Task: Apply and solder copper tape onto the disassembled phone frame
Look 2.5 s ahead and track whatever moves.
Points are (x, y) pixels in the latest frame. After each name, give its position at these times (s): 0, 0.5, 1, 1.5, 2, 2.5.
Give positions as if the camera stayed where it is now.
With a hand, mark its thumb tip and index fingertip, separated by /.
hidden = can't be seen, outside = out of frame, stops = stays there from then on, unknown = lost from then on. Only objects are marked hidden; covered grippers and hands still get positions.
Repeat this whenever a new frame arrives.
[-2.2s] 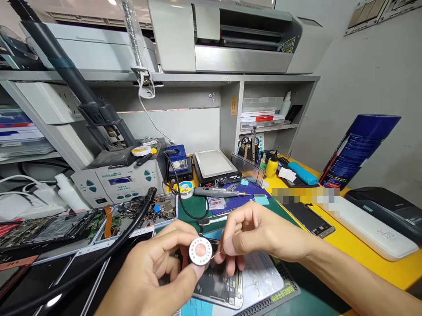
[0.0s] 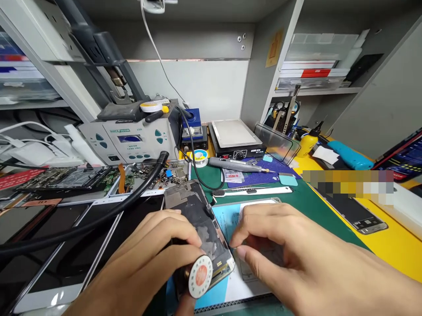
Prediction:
small copper spool with white and red label: (200, 276) (199, 269) (187, 272) (179, 256) (169, 223) (189, 230)
disassembled black phone frame: (200, 228) (200, 228) (200, 228) (200, 228) (204, 241) (210, 264)
left hand: (187, 267)/(193, 254) (183, 272)/(204, 256) (166, 275)/(183, 249) (169, 265)/(178, 240) (165, 237)/(171, 213) (190, 239)/(202, 214)
right hand: (252, 253)/(249, 269) (246, 260)/(253, 278) (239, 267)/(235, 278) (236, 269)/(232, 278) (228, 305)/(243, 255) (272, 276)/(242, 235)

